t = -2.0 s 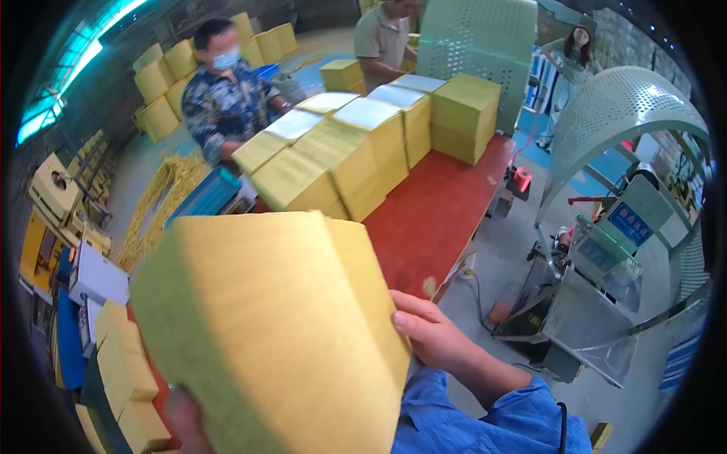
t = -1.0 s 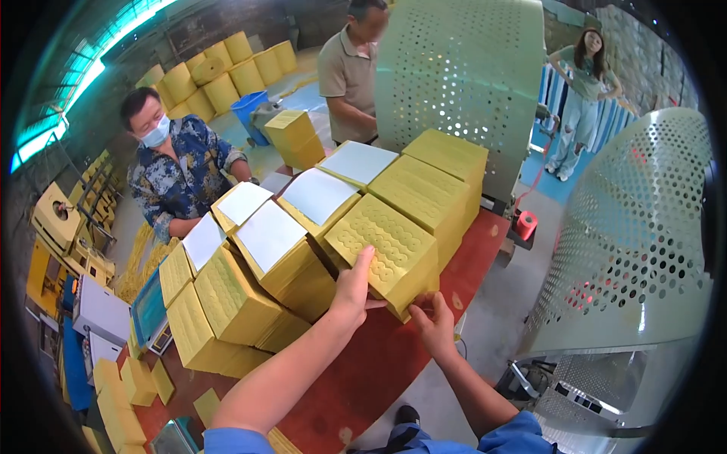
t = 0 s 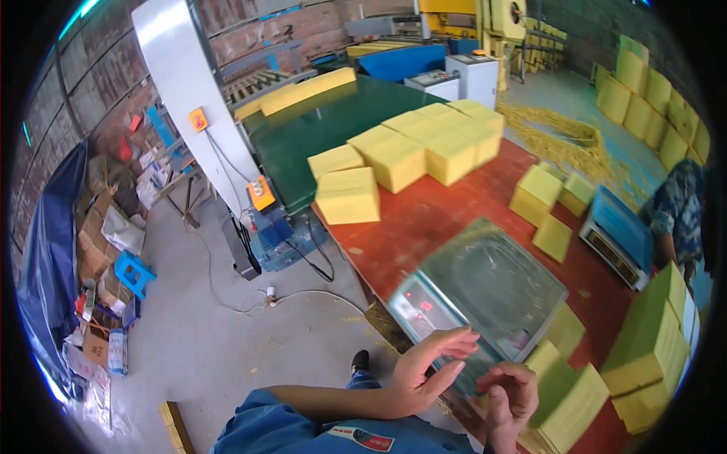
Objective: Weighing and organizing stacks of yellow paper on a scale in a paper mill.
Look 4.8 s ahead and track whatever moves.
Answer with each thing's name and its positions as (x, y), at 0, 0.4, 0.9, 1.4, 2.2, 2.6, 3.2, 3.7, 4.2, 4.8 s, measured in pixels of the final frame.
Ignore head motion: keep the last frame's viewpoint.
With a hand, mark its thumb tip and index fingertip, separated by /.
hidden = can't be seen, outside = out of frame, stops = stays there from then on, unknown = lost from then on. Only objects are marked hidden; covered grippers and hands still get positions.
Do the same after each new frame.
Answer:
yellow paper stack: (348, 196) (348, 193) (356, 237) (348, 273) (533, 282) (504, 259) (508, 264) stops
yellow paper stack: (451, 159) (451, 159) (451, 159) (451, 159) (451, 159) (451, 159) (458, 163) (462, 179) (461, 178) (460, 204)
left hand: (455, 365)/(466, 328) (349, 197)/(350, 179) (338, 228)/(348, 208) (331, 263)/(342, 236) (489, 280)/(497, 287) (437, 220)/(448, 216) (471, 164)/(468, 147) (475, 192)/(477, 168) (467, 177)/(464, 165) (455, 201)/(461, 183)
right hand: (494, 385)/(504, 369) (373, 214)/(385, 203) (379, 240)/(399, 235) (363, 297)/(362, 295) (547, 287)/(552, 272) (507, 264)/(514, 254) (406, 221)/(412, 211) (405, 219)/(411, 211) (450, 180)/(471, 179) (466, 217)/(479, 218)

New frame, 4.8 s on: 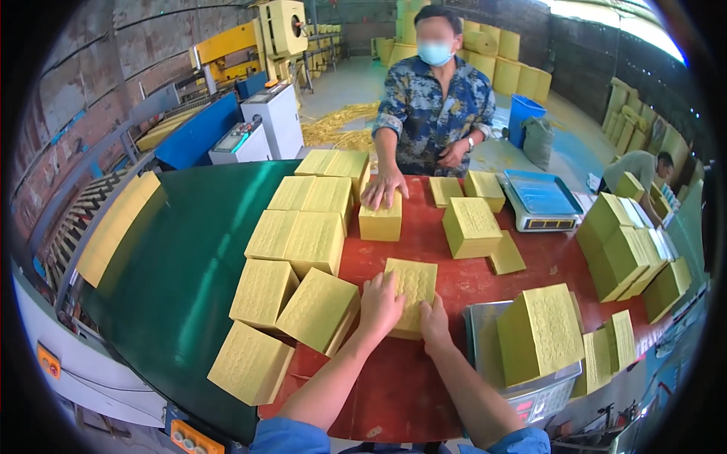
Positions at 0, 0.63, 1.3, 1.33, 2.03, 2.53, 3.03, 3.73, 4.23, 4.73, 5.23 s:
yellow paper stack: (540, 334) (540, 334) (540, 334) (540, 334) (540, 334) (540, 334) (528, 356) stops
yellow paper stack: (409, 297) (386, 429) outside outside (573, 309) (571, 311) (557, 300) (574, 311) stops
left hand: (401, 298)/(392, 274) (360, 441)/(343, 422) outside outside (564, 295)/(532, 289) (559, 300)/(528, 291) (525, 320)/(511, 299) (519, 382)/(503, 343) (512, 413)/(499, 365) (568, 371)/(577, 355) (575, 342)/(586, 333)
right hand: (422, 304)/(428, 291) (422, 444)/(421, 424) outside/(447, 442) outside/(460, 441) (586, 320)/(566, 309) (583, 324)/(563, 313) (573, 309)/(548, 298) (591, 349)/(568, 331) (597, 365)/(578, 347) (601, 368)/(582, 352) (605, 380)/(589, 366)

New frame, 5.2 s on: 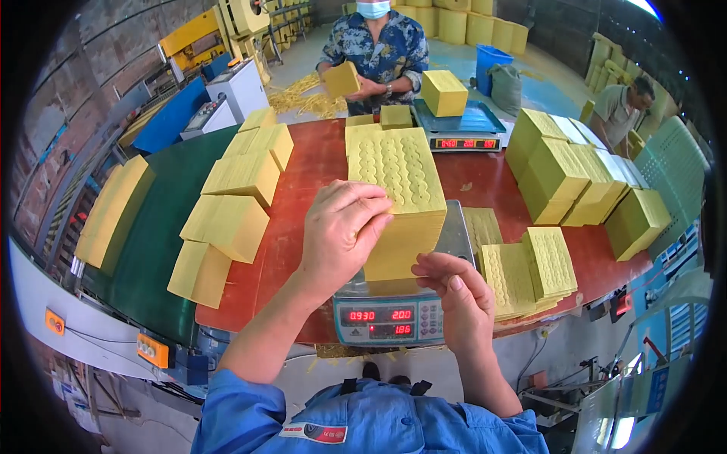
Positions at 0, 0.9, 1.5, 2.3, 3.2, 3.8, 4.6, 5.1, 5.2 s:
yellow paper stack: (396, 259) (396, 259) (396, 259) (396, 259) (397, 262) (382, 279) (579, 260) (593, 268) (594, 264)
yellow paper stack: (396, 187) (396, 187) (396, 187) (396, 187) (394, 194) (361, 227) (561, 214) (602, 223) (604, 220)
thin bunch of yellow sheets: (394, 170) (409, 222) (558, 257) (550, 257) stops
left hand: (384, 217)/(386, 203) (392, 289)/(398, 281) (519, 300)/(525, 272) (543, 293)/(537, 262) (356, 185)/(355, 166) (331, 206)/(346, 212) (531, 186)/(526, 185) (612, 218)/(603, 224) (616, 218)/(606, 223)
right hand: (453, 278)/(431, 257) (463, 260)/(449, 240) (574, 273)/(573, 259) (573, 275)/(575, 256) (438, 197)/(424, 190) (409, 307)/(414, 293) (598, 273)/(582, 262) (605, 260)/(595, 259) (606, 260)/(597, 259)

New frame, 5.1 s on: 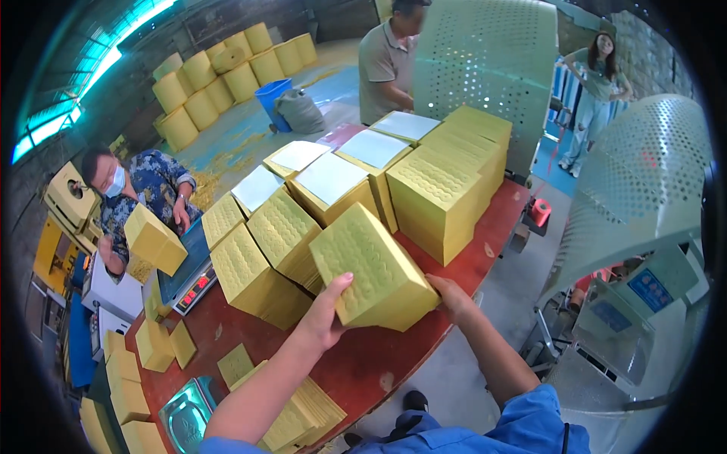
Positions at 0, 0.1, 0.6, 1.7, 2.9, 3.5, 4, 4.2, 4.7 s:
yellow paper stack: (411, 304) (415, 292) (417, 273) hidden hidden hidden hidden hidden hidden
yellow paper stack: (363, 267) (373, 250) (388, 226) hidden hidden hidden hidden hidden hidden
yellow paper stack: (140, 444) (140, 444) (140, 444) (140, 444) (151, 428) outside outside outside (163, 424)
left hand: (347, 276)/(359, 273) (365, 260)/(372, 259) (391, 233)/(391, 240) outside (150, 430)/(144, 426) outside outside outside (171, 426)/(174, 415)
right hand: (425, 278)/(411, 285) (433, 269)/(422, 274) (422, 284)/(426, 276) outside (150, 414)/(143, 400) outside outside outside (158, 419)/(152, 411)

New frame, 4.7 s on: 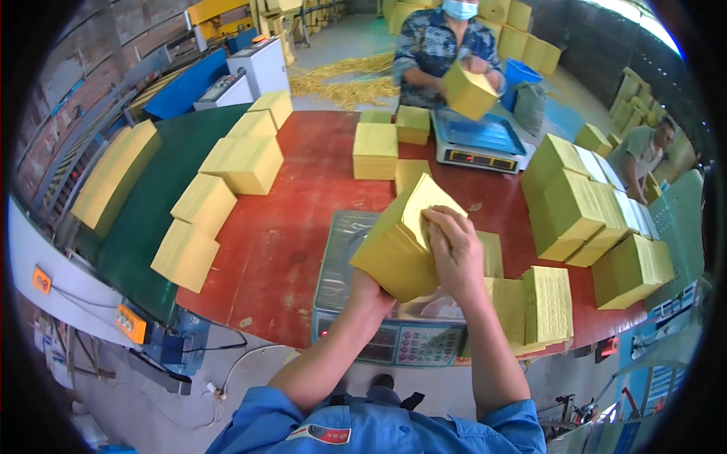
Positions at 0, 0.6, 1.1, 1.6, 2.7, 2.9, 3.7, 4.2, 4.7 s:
yellow paper stack: (407, 238) (393, 251) stops
yellow paper stack: (254, 165) (254, 165) (262, 168) (277, 203) (266, 321) (269, 322) (240, 309) (386, 210) (379, 216)
left hand: (374, 242)/(391, 235) (250, 244)/(264, 231) (260, 187)/(254, 170) (271, 230)/(268, 226) (250, 330)/(257, 321) (250, 332)/(260, 320) (206, 328)/(241, 297) (353, 193)/(373, 199) (343, 192)/(365, 199)
right hand: (434, 232)/(430, 216) (270, 231)/(267, 205) (261, 151)/(269, 142) (279, 192)/(288, 178) (294, 357)/(309, 339) (308, 356)/(314, 347) (302, 367)/(327, 324) (443, 253)/(431, 243) (432, 263)/(426, 254)

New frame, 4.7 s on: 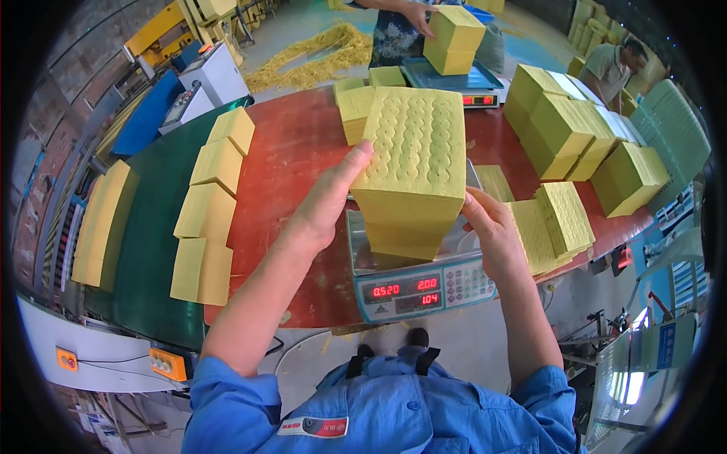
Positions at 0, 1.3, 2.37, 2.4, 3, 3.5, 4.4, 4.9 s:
yellow paper stack: (412, 157) (430, 138) stops
thin bunch of yellow sheets: hidden hidden hidden hidden (424, 107) (436, 126) (530, 194) (564, 217)
left hand: (366, 146)/(379, 154) (356, 299)/(370, 259) (424, 176)/(435, 153) (425, 173)/(434, 149) (420, 154)/(423, 144) (435, 184)/(448, 170) (500, 237)/(495, 222) (552, 236)/(548, 233)
right hand: (464, 195)/(450, 191) (509, 265)/(485, 243) (521, 253)/(485, 231) (522, 250)/(485, 227) (513, 189)/(478, 170) (513, 168)/(477, 163) (563, 246)/(554, 236) (588, 237)/(584, 231)

